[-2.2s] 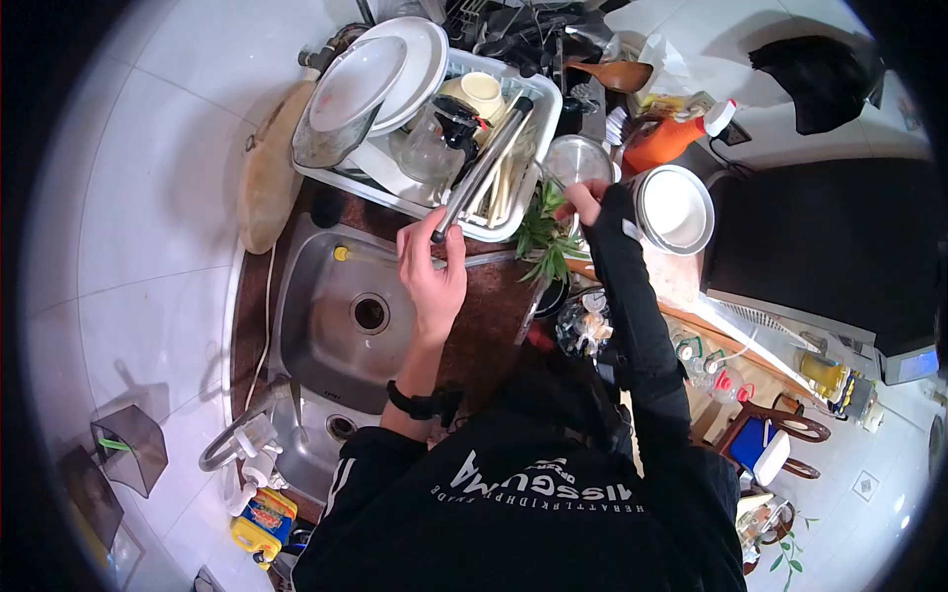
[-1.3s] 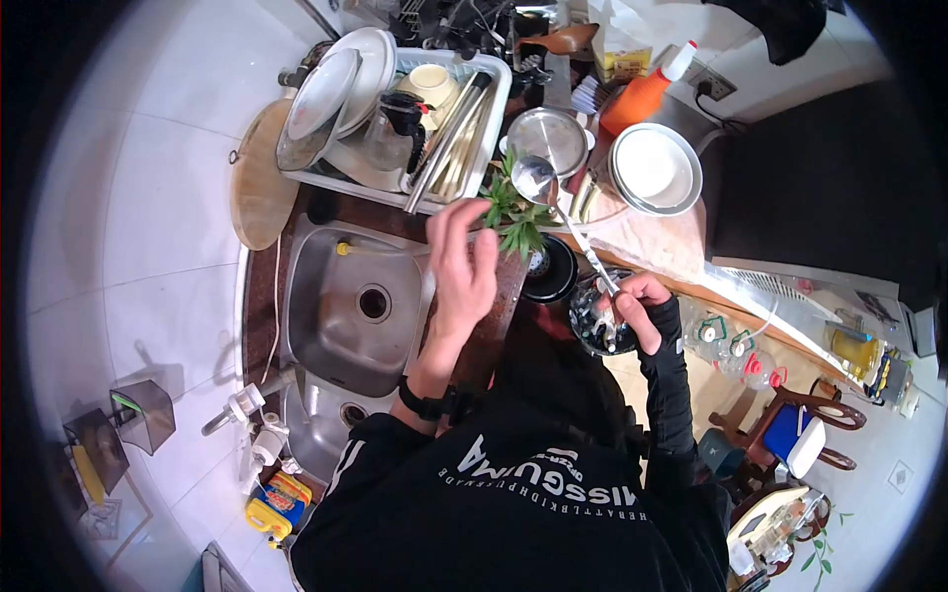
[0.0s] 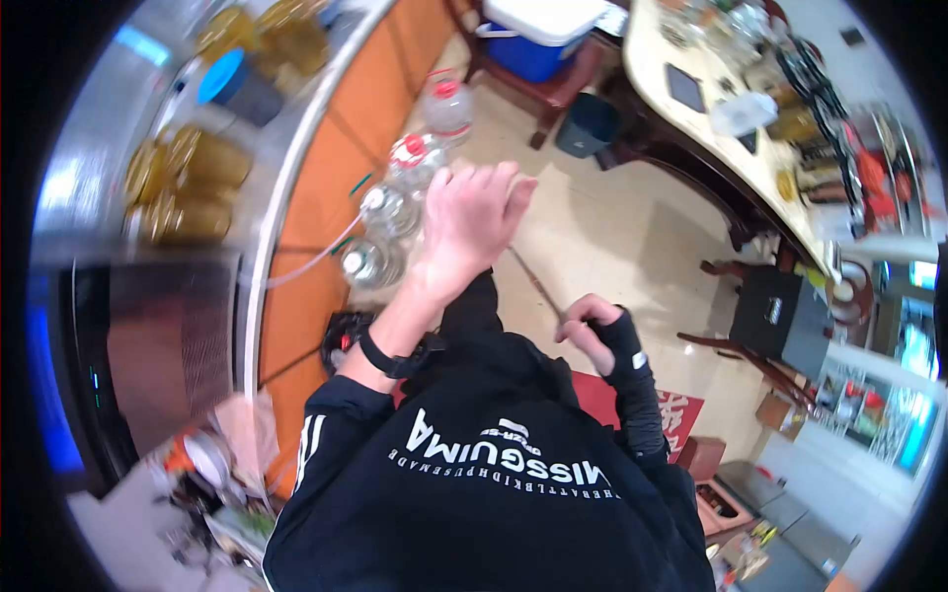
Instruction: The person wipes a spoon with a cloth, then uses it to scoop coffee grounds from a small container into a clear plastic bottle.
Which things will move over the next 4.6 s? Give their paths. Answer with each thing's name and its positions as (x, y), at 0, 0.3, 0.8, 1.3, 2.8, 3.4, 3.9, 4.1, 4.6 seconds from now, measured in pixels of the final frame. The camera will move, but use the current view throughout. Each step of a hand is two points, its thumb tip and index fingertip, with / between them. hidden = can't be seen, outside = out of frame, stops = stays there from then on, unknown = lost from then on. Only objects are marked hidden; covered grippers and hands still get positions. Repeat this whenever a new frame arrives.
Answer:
long metal spoon: (536, 284) (614, 155) (720, 124) (725, 74) hidden hidden (737, 19) (733, 19) (710, 13)
gray cloth with pink trim: (686, 87) (686, 87) (686, 87) (701, 51) (708, 20) (715, 33) (710, 35) (707, 34) (695, 17)
left hand: (526, 183)/(512, 175) (612, 94)/(607, 90) (669, 69)/(662, 66) (705, 39)/(704, 42) (715, 5)/(714, 12) (723, 17)/(719, 21) (719, 16)/(715, 20) (716, 16)/(710, 18) outside/(696, 7)
right hand: (568, 325)/(569, 327) (638, 190)/(641, 195) (736, 153)/(740, 157) (734, 91)/(729, 88) (715, 16)/(710, 18) (731, 19)/(734, 24) (742, 22)/(738, 27) (722, 16)/(715, 16) (712, 16)/(703, 21)

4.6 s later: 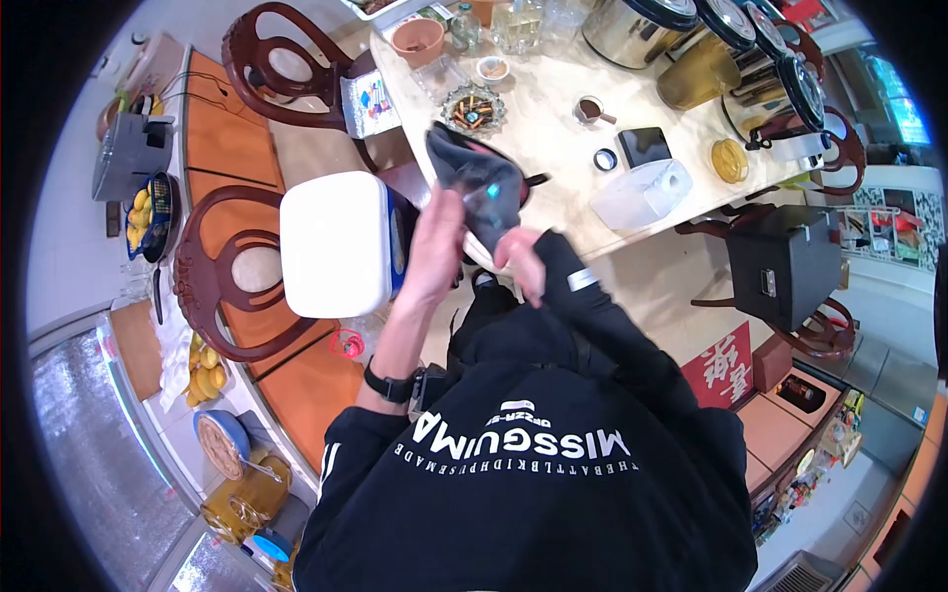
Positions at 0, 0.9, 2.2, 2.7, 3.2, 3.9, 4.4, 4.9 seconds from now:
long metal spoon: (498, 212) (539, 251) (672, 75) (612, 93) (603, 90) (597, 99) (692, 81) (764, 160)
gray cloth with pink trim: (480, 184) (505, 205) (491, 207) stops
small glass coffee cup with wooden handle: (588, 110) (588, 110) (588, 110) (587, 109) (587, 110) (587, 112) (642, 97) (678, 147)
left hand: (452, 195)/(465, 185) (492, 212)/(497, 197) (661, 101)/(653, 102) (609, 108)/(606, 106) (602, 98)/(597, 98) (590, 99)/(585, 106) (696, 93)/(688, 83) (779, 194)/(758, 176)
right hand: (507, 239)/(502, 258) (554, 274)/(556, 294) (681, 79)/(661, 84) (609, 120)/(608, 106) (608, 117)/(607, 112) (608, 115)/(605, 112) (673, 99)/(665, 92) (711, 148)/(704, 136)

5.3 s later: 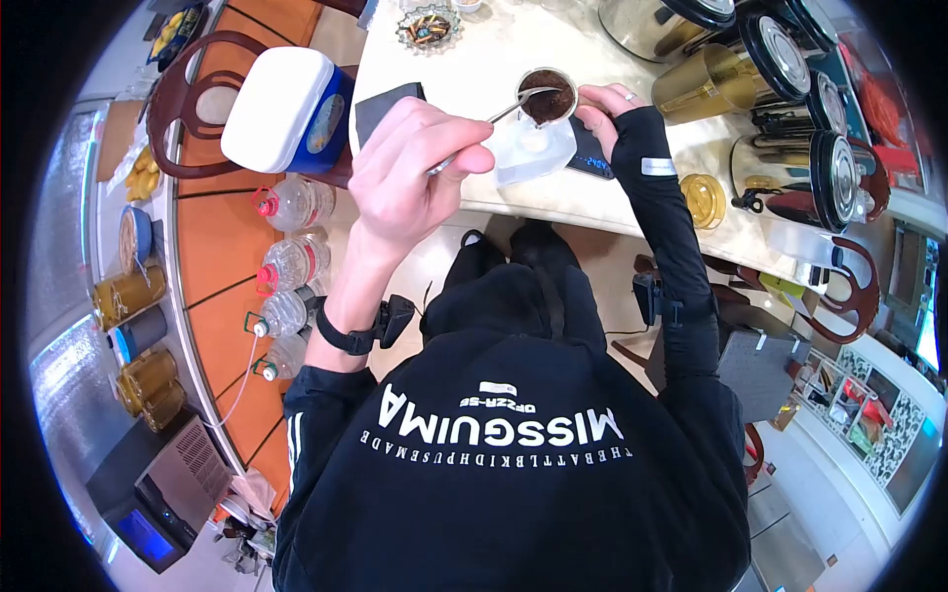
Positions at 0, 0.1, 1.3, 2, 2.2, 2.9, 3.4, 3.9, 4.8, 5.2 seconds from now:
long metal spoon: (499, 117) (503, 123) (546, 164) stops
small glass coffee cup with wooden handle: (545, 96) (545, 95) (528, 99) stops
left hand: (505, 152)/(481, 126) (506, 158)/(486, 135) (537, 196)/(533, 190) (546, 198)/(531, 190) (547, 202)/(532, 194) (543, 193)/(534, 188) (546, 199)/(536, 194) (547, 205)/(537, 199) (542, 200)/(534, 196) (547, 197)/(536, 194)
right hand: (580, 108)/(580, 92) (579, 108)/(579, 93) (564, 103)/(560, 87) stops

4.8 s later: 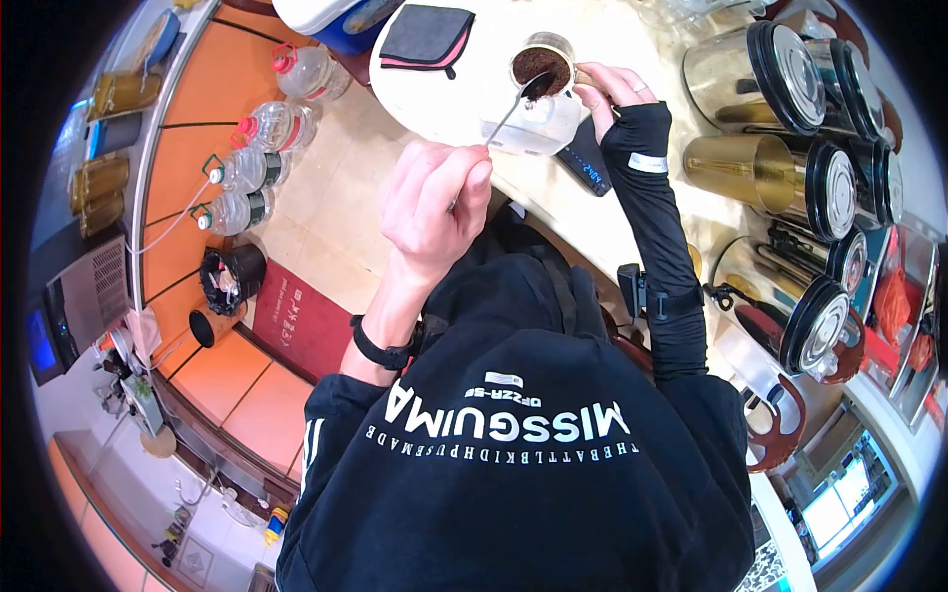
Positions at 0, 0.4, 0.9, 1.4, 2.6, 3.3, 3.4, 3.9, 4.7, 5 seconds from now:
left hand: (481, 155)/(477, 147) (489, 154)/(480, 146) (489, 156)/(484, 147) (490, 157)/(483, 150) (495, 152)/(489, 145) (502, 144)/(493, 138) stops

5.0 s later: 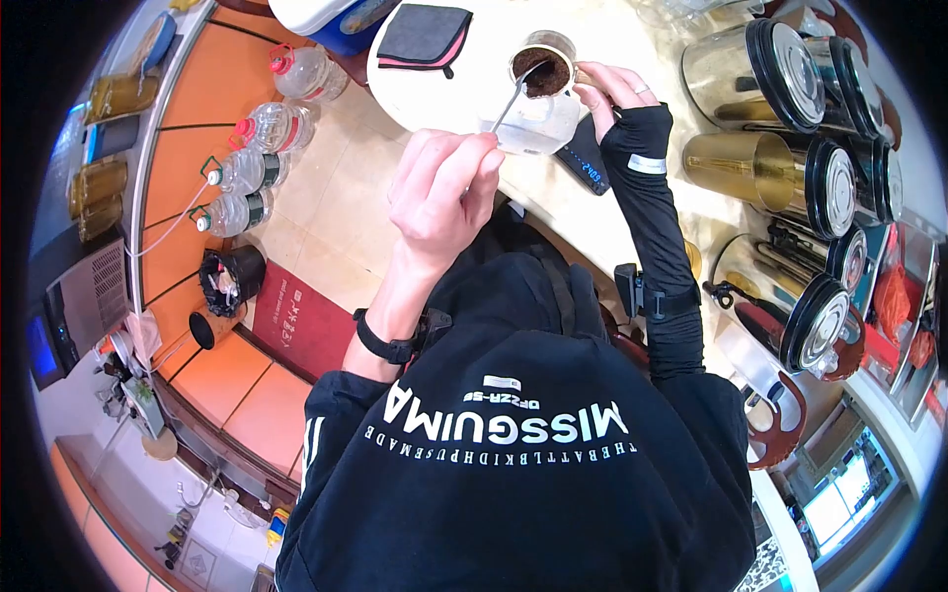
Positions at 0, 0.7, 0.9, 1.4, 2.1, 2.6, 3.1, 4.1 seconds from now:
left hand: (498, 147)/(489, 142) (501, 166)/(490, 159) (502, 145)/(494, 139) (500, 145)/(490, 138) (502, 157)/(494, 152) (505, 150)/(495, 143) stops

